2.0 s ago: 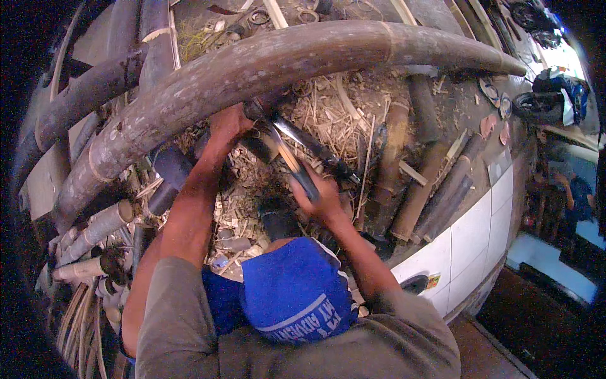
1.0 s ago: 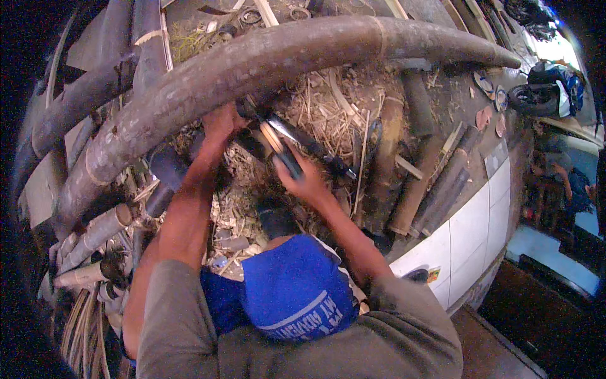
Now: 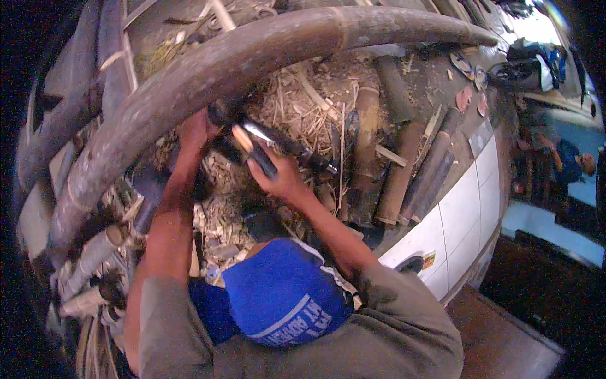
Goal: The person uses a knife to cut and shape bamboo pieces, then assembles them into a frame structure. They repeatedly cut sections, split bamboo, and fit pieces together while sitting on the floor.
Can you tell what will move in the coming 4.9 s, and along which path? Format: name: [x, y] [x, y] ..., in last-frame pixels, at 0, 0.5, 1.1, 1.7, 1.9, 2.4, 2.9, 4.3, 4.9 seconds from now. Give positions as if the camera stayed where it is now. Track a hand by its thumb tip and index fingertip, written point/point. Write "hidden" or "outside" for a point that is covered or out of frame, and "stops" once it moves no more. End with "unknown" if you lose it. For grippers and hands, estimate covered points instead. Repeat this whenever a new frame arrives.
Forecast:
blue-bladed handsaw: [238, 133] [232, 133] [220, 130] [251, 164] [249, 164] [246, 157] [239, 152] [266, 181] [258, 169]
left hand: [224, 120]/[209, 90] [226, 124]/[210, 94] [220, 130]/[202, 101] [219, 132]/[205, 107] [217, 135]/[203, 109] [217, 135]/[206, 106] [220, 134]/[204, 103] [217, 133]/[201, 102] [222, 130]/[206, 97]
right hand: [255, 166]/[260, 143] [250, 166]/[259, 139] [242, 165]/[252, 137] [278, 199]/[283, 175] [276, 199]/[280, 174] [274, 193]/[279, 170] [269, 190]/[273, 165] [300, 226]/[303, 202] [292, 212]/[297, 187]

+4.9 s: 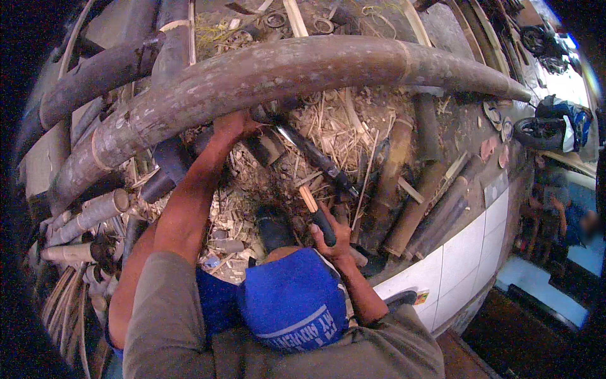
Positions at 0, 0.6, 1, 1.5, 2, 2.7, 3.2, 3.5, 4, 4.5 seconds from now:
blue-bladed handsaw: [294, 174] [301, 186] [321, 185] [330, 176] stops
long dark bamboo tube: [202, 142] [200, 142] [199, 142] [194, 149] [203, 138] [200, 147] [198, 157] [176, 146] [136, 196] [166, 207]
short cup-like bamboo offcut: [272, 108] [272, 108] [272, 108] [272, 108] [272, 108] [287, 112] [331, 188] [384, 230] [358, 226] [297, 217]
left hand: [259, 124]/[251, 89] [255, 127]/[247, 99] [259, 129]/[245, 98] [246, 133]/[232, 99] [211, 153]/[199, 121] [209, 151]/[198, 130] [202, 153]/[199, 143] [170, 173]/[164, 140] [134, 247]/[113, 201] [177, 240]/[152, 217]
right hand: [312, 223]/[322, 200] [321, 240]/[331, 216] [346, 249]/[355, 225] [318, 242]/[334, 217] [289, 137]/[299, 110] [275, 114]/[281, 112] [326, 193]/[320, 188] [376, 235]/[382, 216] [368, 231]/[343, 216] [318, 211]/[286, 201]

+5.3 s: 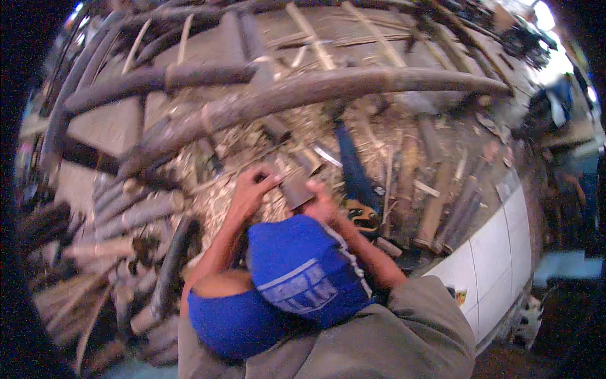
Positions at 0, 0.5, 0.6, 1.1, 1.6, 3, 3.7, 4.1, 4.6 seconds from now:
long dark bamboo tube: hidden hidden hidden hidden [238, 219] [182, 222] [155, 254] [177, 245] [175, 249]
short cup-like bamboo offcut: [296, 189] [287, 191] [287, 190] [310, 169] [422, 220] hidden hidden hidden hidden
machete with dark handle: [328, 156] [328, 156] [328, 156] [328, 156] [328, 156] [328, 156] hidden hidden [493, 183]
left hand: [280, 179]/[276, 179] [271, 182]/[266, 179] [270, 183]/[265, 180] [280, 202]/[282, 194] [200, 227]/[196, 224] [209, 247]/[189, 241] [146, 254]/[145, 245] [163, 244]/[165, 241] [163, 246]/[160, 246]
right hand: [311, 182]/[285, 188] [296, 183]/[277, 185] [295, 182]/[278, 183] [318, 167]/[308, 170] [418, 218]/[430, 219] [385, 188]/[382, 190] [412, 198]/[406, 198] [441, 209]/[432, 204] [448, 172]/[451, 157]

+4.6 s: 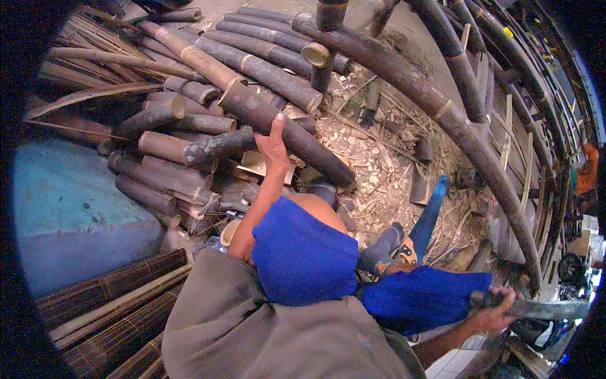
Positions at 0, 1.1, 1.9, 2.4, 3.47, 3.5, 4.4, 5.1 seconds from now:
long dark bamboo tube: [286, 133] [277, 140] stops
machete with dark handle: [540, 309] [334, 138] [328, 145] [341, 171] [340, 168] [340, 163] [342, 160] [350, 172]
left hand: [280, 118]/[268, 113] [240, 112]/[237, 112] [236, 116]/[236, 115] [242, 116]/[243, 112] [223, 116]/[232, 110] [219, 117]/[230, 109] [216, 114]/[225, 110] [221, 112]/[229, 105]
right hand: [511, 292]/[515, 286] [353, 176]/[358, 174] [349, 177]/[356, 179] [348, 194]/[356, 194] [350, 198]/[357, 200] [351, 198]/[357, 200] [350, 191]/[357, 190] [353, 186]/[360, 188]

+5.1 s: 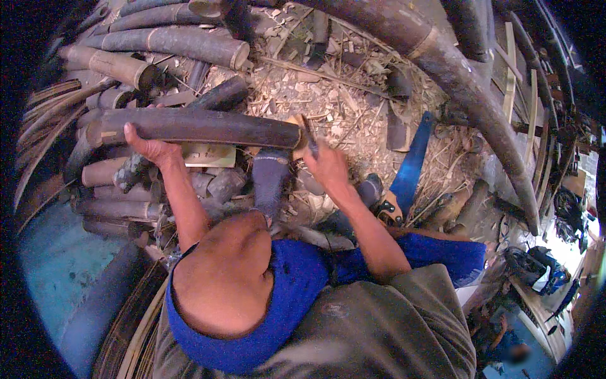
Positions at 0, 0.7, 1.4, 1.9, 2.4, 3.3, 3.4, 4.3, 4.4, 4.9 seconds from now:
machete with dark handle: [306, 128] [292, 108] [297, 84] [308, 128] [307, 130] [294, 88] [302, 123] [308, 131] [302, 124] [297, 122]
left hand: [127, 126]/[138, 105] [130, 120]/[141, 104] [130, 109]/[137, 104] [129, 115]/[141, 99] [127, 114]/[140, 102] [123, 122]/[134, 111] [123, 121]/[133, 110] [123, 120]/[135, 106] [122, 123]/[134, 107] [114, 125]/[132, 107]

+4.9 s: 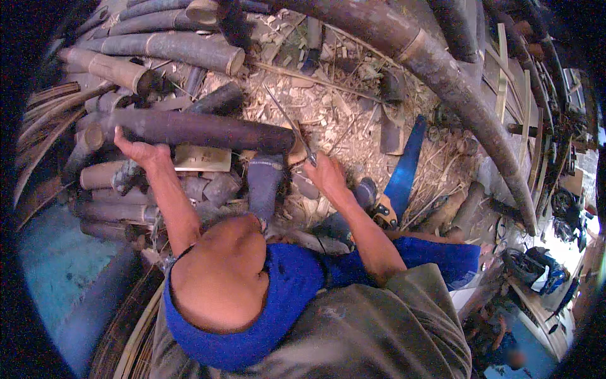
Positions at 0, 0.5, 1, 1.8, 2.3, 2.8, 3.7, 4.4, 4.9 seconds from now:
long dark bamboo tube: [197, 130] [199, 130] [199, 131] [200, 131] [199, 131] [200, 129] [243, 70] [280, 83] [293, 79]
machete with dark handle: [292, 125] [293, 122] [293, 120] [304, 136] [296, 128] [296, 125] [309, 57] outside outside
left hand: [113, 127]/[130, 109] [116, 128]/[132, 113] [113, 134]/[127, 112] [116, 125]/[128, 111] [106, 133]/[119, 112] [117, 131]/[134, 110] [269, 79]/[234, 36] [305, 111]/[274, 49] [321, 124]/[291, 47]
right hand: [306, 160]/[318, 161] [308, 164]/[317, 164] [307, 159]/[317, 159] [311, 166]/[321, 163] [305, 161]/[316, 161] [306, 169]/[315, 170] [317, 159]/[328, 142] [316, 131]/[340, 127] [336, 140]/[355, 134]

